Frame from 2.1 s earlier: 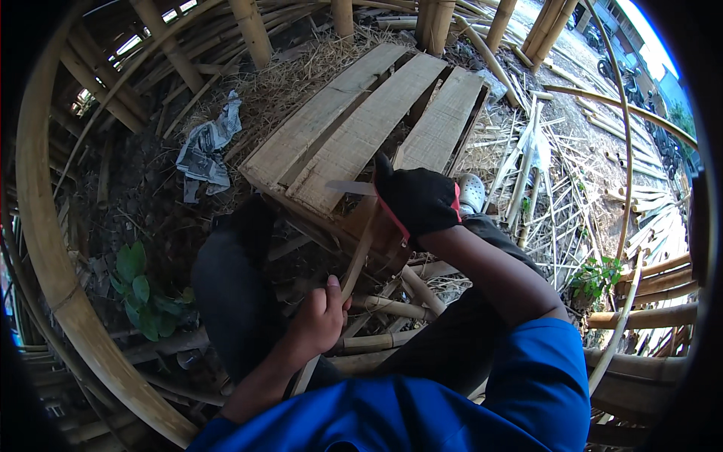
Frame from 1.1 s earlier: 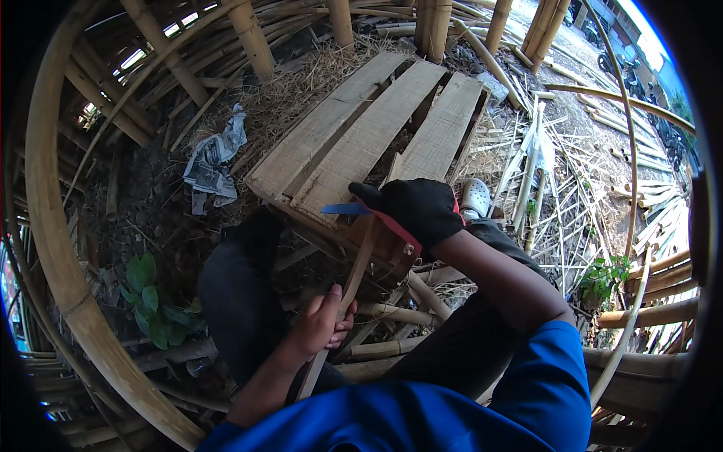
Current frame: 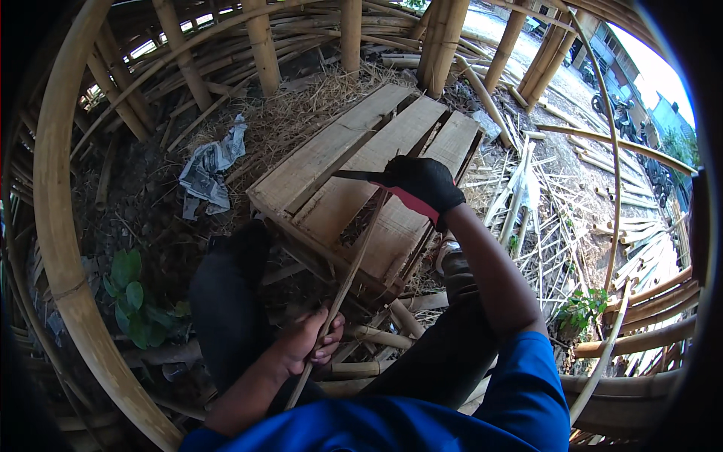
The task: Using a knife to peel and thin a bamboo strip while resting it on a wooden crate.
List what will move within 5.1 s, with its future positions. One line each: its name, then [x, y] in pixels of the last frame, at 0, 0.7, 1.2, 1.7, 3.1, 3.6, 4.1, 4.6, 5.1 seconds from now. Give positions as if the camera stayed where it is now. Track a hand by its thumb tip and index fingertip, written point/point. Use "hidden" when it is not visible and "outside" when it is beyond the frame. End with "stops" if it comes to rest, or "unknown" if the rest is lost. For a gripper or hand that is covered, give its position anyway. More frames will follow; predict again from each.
small knife: [374, 177] [370, 176] [377, 169] [378, 174] [380, 183] [356, 214] [340, 239] [364, 200] [344, 227]
right hand: [377, 180]/[389, 177] [374, 171]/[387, 176] [373, 171]/[388, 178] [373, 178]/[388, 187] [374, 187]/[392, 200] [361, 198]/[381, 208] [351, 219]/[368, 225] [356, 210]/[376, 224] [351, 220]/[368, 224]

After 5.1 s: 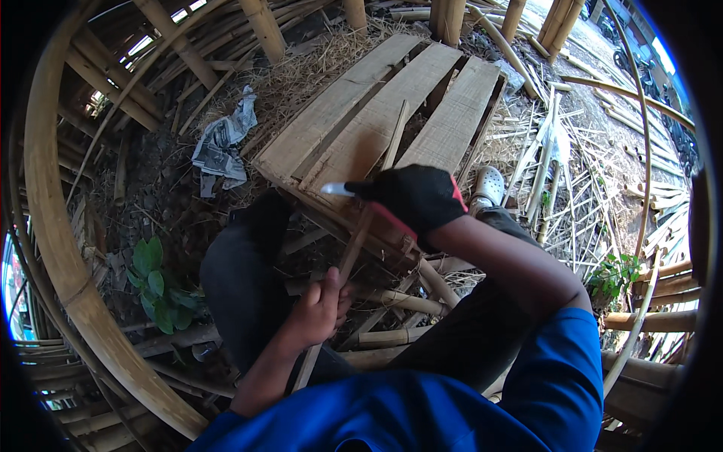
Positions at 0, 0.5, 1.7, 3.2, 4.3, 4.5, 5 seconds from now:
flat bamboo strip: [354, 247] [355, 248] [361, 248] [355, 251] [345, 266] [347, 266] [350, 270]
small knife: [357, 190] [373, 164] [399, 129] [366, 154] [352, 208] [352, 232] [342, 257]
left hand: [335, 265]/[345, 300] [336, 266]/[345, 303] [337, 269]/[345, 304] [338, 274]/[344, 304] [338, 271]/[350, 297] [340, 272]/[349, 298] [352, 284]/[349, 288]
right hand: [363, 181]/[385, 184] [370, 177]/[383, 176] [392, 135]/[403, 134] [374, 155]/[395, 153] [365, 218]/[369, 204] [364, 232]/[390, 224] [345, 247]/[379, 251]

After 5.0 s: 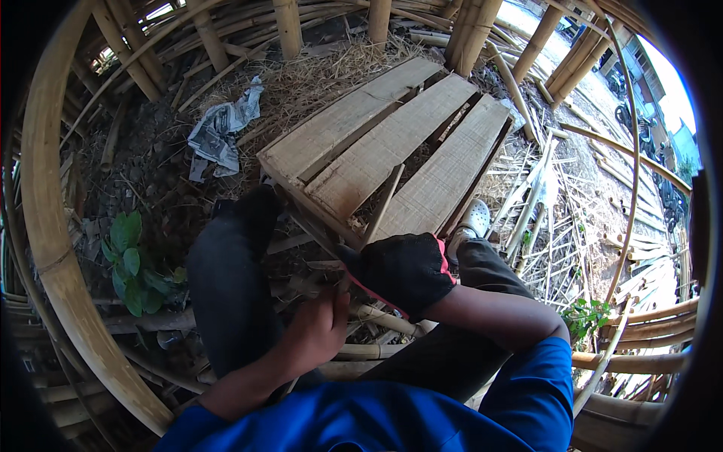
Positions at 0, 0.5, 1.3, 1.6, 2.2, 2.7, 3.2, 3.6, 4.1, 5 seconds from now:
small knife: [342, 266] [348, 251] [341, 255] [389, 174] [397, 184] [352, 253] [379, 203] [393, 176] [372, 212] [411, 165]
left hand: [346, 294]/[340, 297] [345, 293]/[338, 299] [337, 285]/[339, 308] [335, 284]/[340, 314] [339, 292]/[336, 310] [347, 298]/[340, 306] [347, 299]/[334, 308] stops
right hand: [348, 257]/[378, 265] [356, 231]/[383, 249] [354, 236]/[373, 243] [395, 160]/[417, 186] [414, 159]/[433, 188] [360, 235]/[394, 253] [390, 184]/[413, 205] [403, 159]/[422, 181] [380, 196]/[409, 221] [418, 153]/[433, 174]

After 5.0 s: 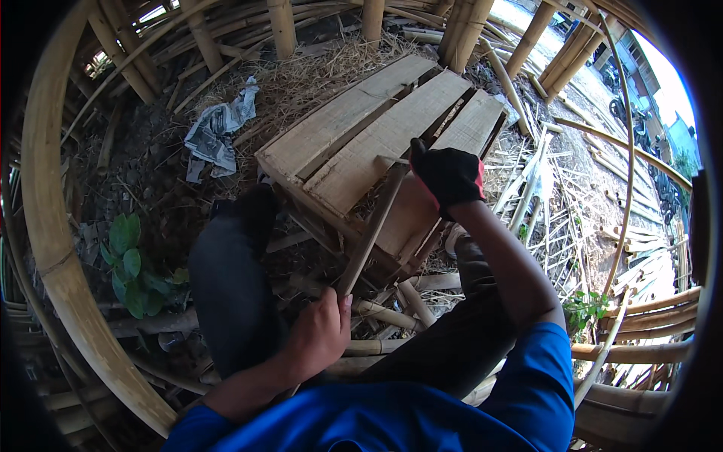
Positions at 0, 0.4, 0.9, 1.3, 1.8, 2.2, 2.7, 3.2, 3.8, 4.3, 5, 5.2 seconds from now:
small knife: [406, 162] [368, 226] [378, 191] [421, 147] [391, 167] [377, 196] [386, 176] [362, 215] [366, 200] [389, 165] [393, 173] [361, 212]
left hand: [349, 297]/[336, 306] [342, 292]/[338, 309] [338, 285]/[338, 308] [341, 292]/[343, 314] [341, 284]/[345, 311] [343, 286]/[343, 309] [341, 285]/[343, 308] [341, 283]/[344, 310] [336, 280]/[344, 311] [338, 281]/[343, 311] stops
right hand: [412, 149]/[428, 170] [379, 201]/[407, 220] [383, 170]/[407, 196] [423, 122]/[438, 152] [399, 170]/[404, 171] [388, 196]/[390, 195] [380, 181]/[398, 192] [371, 209]/[388, 215] [371, 193]/[390, 205] [377, 170]/[406, 184] [379, 179]/[406, 200] [367, 198]/[392, 213]

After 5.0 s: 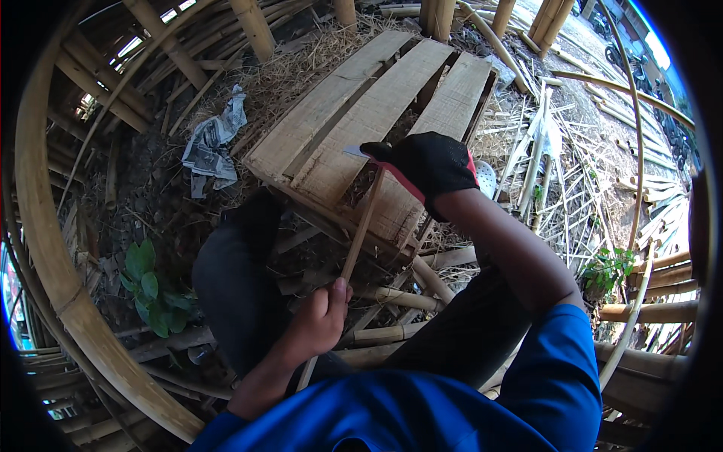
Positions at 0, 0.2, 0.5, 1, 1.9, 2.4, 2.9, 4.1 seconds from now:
flat bamboo strip: [349, 266] [348, 265] [349, 265] [350, 266] [348, 266] [343, 260] [365, 253] [370, 255]
small knife: [374, 154] [347, 200] [346, 208] [369, 159] [350, 227] [605, 161] [482, 279] hidden
left hand: [340, 279]/[346, 301] [340, 280]/[347, 303] [341, 279]/[347, 303] [345, 283]/[343, 303] [342, 284]/[348, 301] [340, 277]/[347, 299] [354, 273]/[360, 298] [364, 274]/[367, 295]
right hand: [359, 163]/[395, 179] [349, 185]/[382, 196] [344, 200]/[381, 204] [362, 164]/[395, 176] [352, 218]/[391, 218] [599, 170]/[592, 168] [504, 264]/[507, 270] [551, 259]/[550, 263]

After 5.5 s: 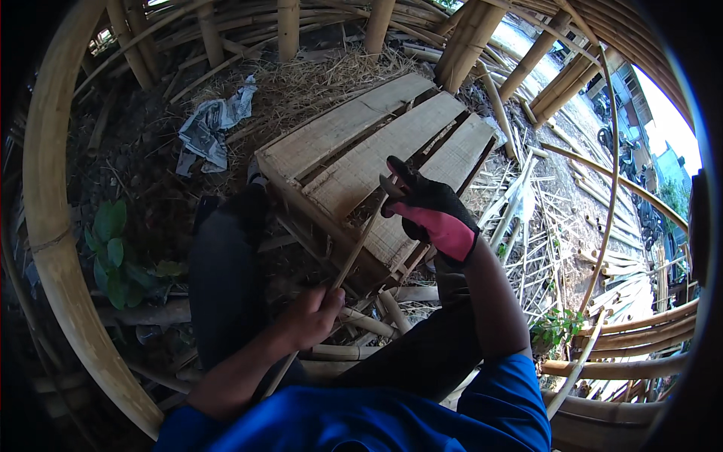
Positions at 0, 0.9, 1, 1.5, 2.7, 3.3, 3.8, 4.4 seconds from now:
small piece of sandpaper: [391, 188] [380, 210] [387, 190] [393, 181] [395, 169] [369, 191] [382, 189] [358, 202]
left hand: [343, 288]/[342, 301] [339, 285]/[339, 302] [337, 283]/[340, 302] [331, 278]/[340, 304] [331, 280]/[337, 303] [329, 276]/[332, 302] [326, 278]/[331, 301] [342, 293]/[333, 287]
right hand: [398, 203]/[389, 202] [392, 212]/[381, 207] [396, 197]/[392, 196] [388, 182]/[395, 191] [400, 162]/[405, 176] [379, 178]/[396, 196] [383, 178]/[398, 194] [363, 198]/[380, 211]

